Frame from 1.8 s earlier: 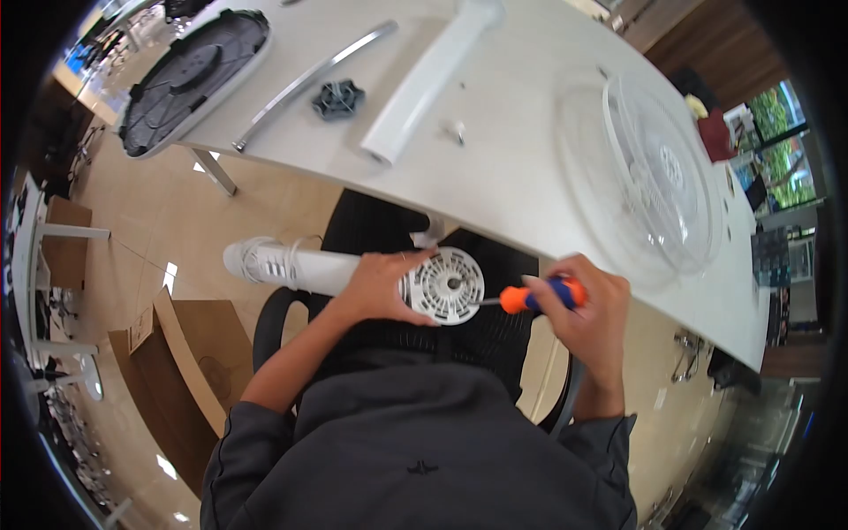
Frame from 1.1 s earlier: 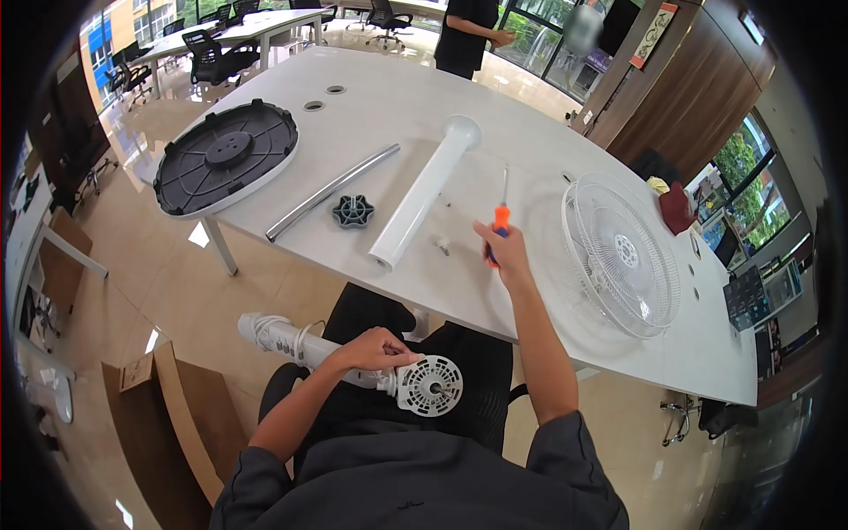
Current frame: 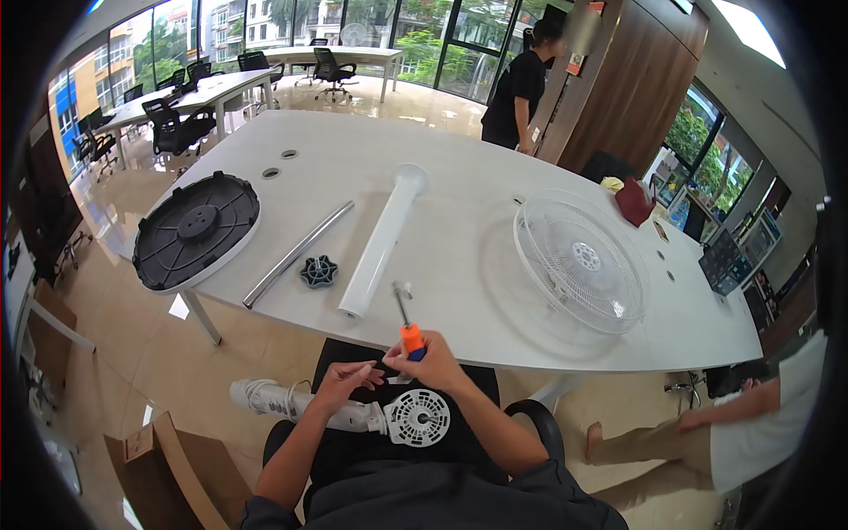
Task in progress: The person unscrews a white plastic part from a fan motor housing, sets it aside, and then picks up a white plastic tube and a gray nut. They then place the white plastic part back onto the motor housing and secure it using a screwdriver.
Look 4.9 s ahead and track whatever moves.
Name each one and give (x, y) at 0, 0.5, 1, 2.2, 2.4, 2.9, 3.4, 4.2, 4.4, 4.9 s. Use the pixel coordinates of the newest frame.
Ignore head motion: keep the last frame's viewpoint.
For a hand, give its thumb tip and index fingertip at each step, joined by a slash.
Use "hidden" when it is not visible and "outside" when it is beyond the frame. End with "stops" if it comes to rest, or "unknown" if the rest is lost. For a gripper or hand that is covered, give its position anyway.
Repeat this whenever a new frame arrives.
orange and blue screwdriver: (411, 337) (381, 365) (388, 367) (410, 392) (410, 391) (424, 381) (488, 387) (443, 404) (439, 405) (431, 404)
small metal screw: hidden hidden hidden (370, 367) (370, 366) (377, 357) (427, 388) (402, 406) (401, 408) hidden
left hand: (368, 370)/(380, 366) (359, 367)/(370, 371) (363, 372)/(371, 376) (358, 363)/(369, 361) (361, 363)/(368, 362) (366, 378)/(374, 356) (401, 447)/(404, 387) (401, 436)/(401, 385) stops
right hand: (388, 359)/(400, 362) (368, 372)/(372, 366) (371, 377)/(381, 365) (407, 401)/(414, 391) (406, 400)/(414, 389) (429, 397)/(437, 381) (497, 396)/(508, 374) (442, 413)/(451, 391) (437, 414)/(446, 392) (429, 413)/(436, 392)

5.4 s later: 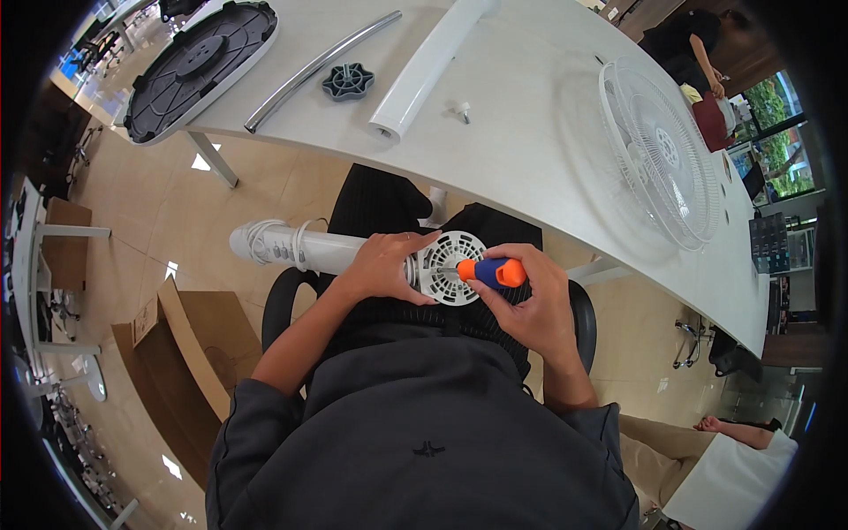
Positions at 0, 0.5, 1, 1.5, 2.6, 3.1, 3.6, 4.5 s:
white fan motor housing with column: (391, 262) (391, 263) (392, 263) (391, 263) (390, 263) (401, 274) (411, 274) (408, 277)
left hand: (428, 302)/(439, 232) (429, 302)/(439, 232) (429, 302)/(438, 234) (430, 303)/(440, 233) (428, 305)/(436, 235) (421, 306)/(424, 255) (427, 300)/(430, 255) (429, 299)/(431, 258)
right hand: (474, 283)/(491, 254) (470, 291)/(485, 262) (466, 279)/(480, 241) (465, 273)/(484, 230) (487, 281)/(486, 241) (466, 272)/(478, 235) (454, 281)/(475, 228) (443, 284)/(471, 228)

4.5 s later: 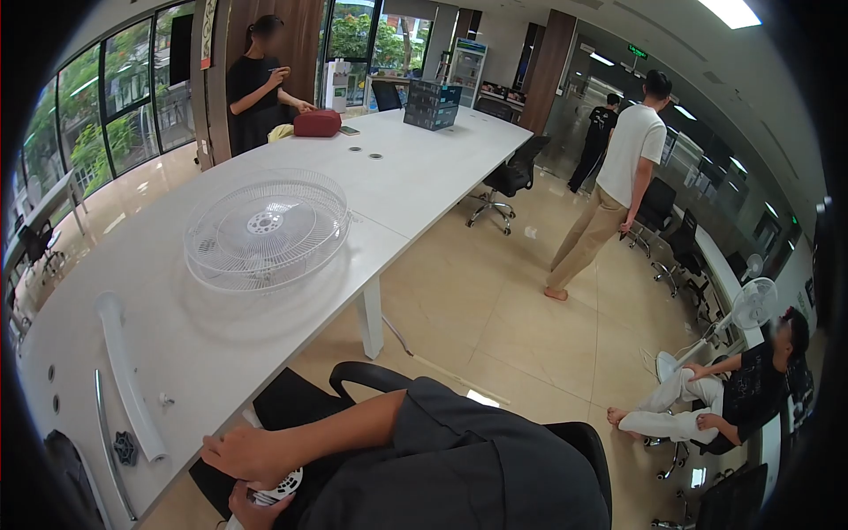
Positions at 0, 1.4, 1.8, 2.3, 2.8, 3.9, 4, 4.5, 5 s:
orange and blue screwdriver: hidden (166, 338) (136, 350) (165, 361) (225, 461) (200, 476) stops
white fan motor housing with column: (265, 494) (247, 501) (247, 503) stops
left hand: (282, 491)/(252, 475) (283, 495)/(238, 467) (280, 498)/(238, 469) (259, 485)/(235, 465) (223, 484)/(234, 477) (208, 481)/(219, 477) stops
right hand: (250, 485)/(216, 452) (138, 357)/(144, 354) (141, 366)/(139, 359) (138, 376)/(142, 370) (219, 476)/(223, 469) (202, 475)/(203, 464) (202, 469)/(205, 457) (209, 486)/(210, 475) (207, 480)/(209, 469)

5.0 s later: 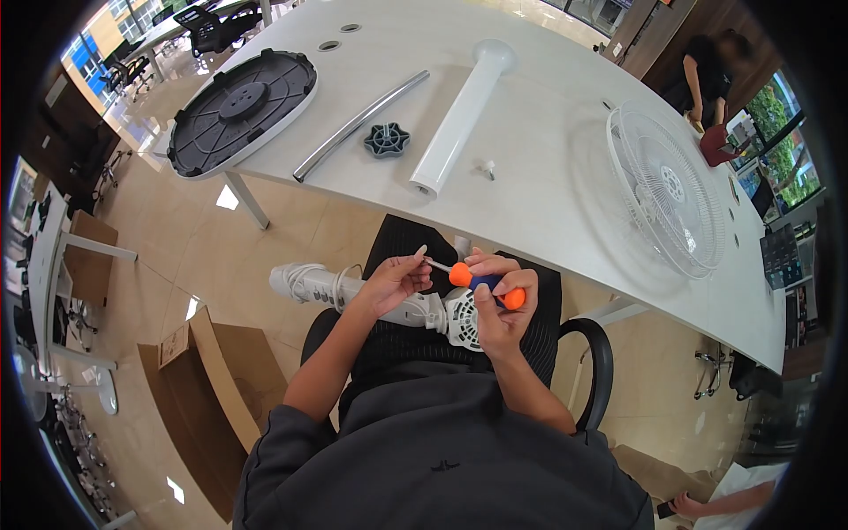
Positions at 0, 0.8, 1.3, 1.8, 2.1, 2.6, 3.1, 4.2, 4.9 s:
orange and blue screwdriver: (473, 280) (459, 281) (465, 286) (481, 281) (482, 278) (491, 276) (618, 290) (566, 301) (555, 303)
white fan motor housing with column: (416, 310) (416, 310) (416, 310) (416, 310) (416, 310) (416, 310) (429, 308) stops
small metal screw: (425, 260) (418, 252) (418, 256) (422, 259) (424, 257) (425, 253) (543, 271) (535, 306) hidden
left hand: (415, 253)/(426, 260) (405, 242)/(417, 253) (406, 243)/(417, 254) (411, 247)/(422, 256) (411, 248)/(421, 255) (416, 247)/(432, 255) (466, 352)/(475, 283) stops
right hand: (473, 285)/(496, 286) (455, 295)/(471, 271) (465, 312)/(476, 283) (488, 298)/(502, 281) (489, 289)/(505, 270) (503, 287)/(514, 269) (642, 296)/(656, 276) (557, 310)/(577, 286) (543, 314)/(564, 289)

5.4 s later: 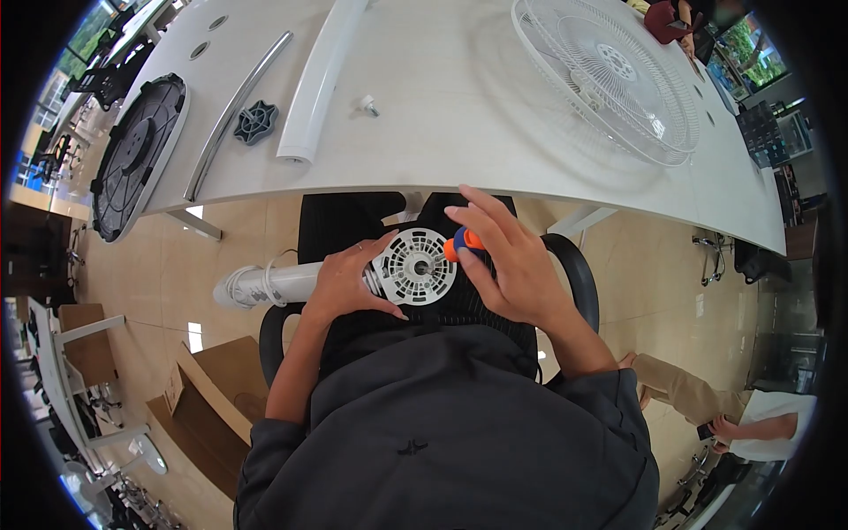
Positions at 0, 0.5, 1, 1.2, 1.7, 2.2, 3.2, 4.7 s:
orange and blue screwdriver: (458, 245) (475, 245) (465, 244) (462, 242) (470, 251) (460, 250) (473, 248) (342, 68)
white fan motor housing with column: (358, 277) (359, 276) (357, 278) (357, 278) (356, 278) (356, 278) (356, 279) (341, 281)
right hand: (452, 258)/(456, 211) (480, 250)/(483, 211) (461, 259)/(468, 226) (458, 248)/(467, 217) (467, 263)/(476, 228) (448, 263)/(459, 234) (456, 241)/(488, 228) (343, 85)/(354, 79)

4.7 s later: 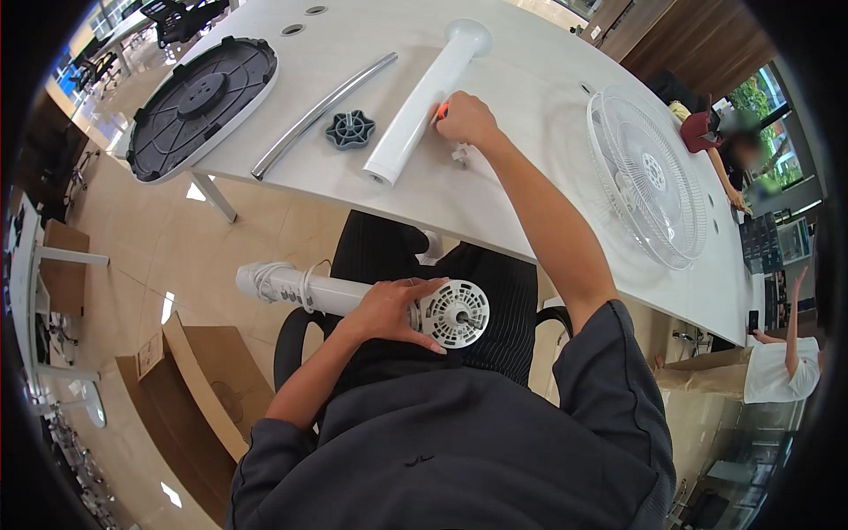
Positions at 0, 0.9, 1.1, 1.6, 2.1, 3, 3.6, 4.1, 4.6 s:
orange and blue screwdriver: (443, 113) (440, 270) (437, 271) (491, 285) (446, 284) (445, 289) (437, 297) (434, 298) (459, 286)
small metal screw: hidden (413, 266) (411, 267) (411, 266) (401, 265) (385, 253) (383, 248) (380, 247) (388, 243)
left hand: (436, 354)/(444, 280) (406, 259)/(418, 268) (403, 258)/(414, 270) (400, 258)/(410, 266) (390, 253)/(403, 262) (375, 240)/(389, 245) (371, 242)/(384, 241) (368, 238)/(383, 242) (356, 241)/(389, 240)
right hand: (440, 129)/(449, 126) (416, 270)/(421, 264) (414, 273)/(418, 267) (457, 285)/(472, 280) (449, 284)/(476, 277) (456, 307)/(471, 285) (441, 318)/(459, 293) (436, 315)/(452, 293) (465, 307)/(481, 283)

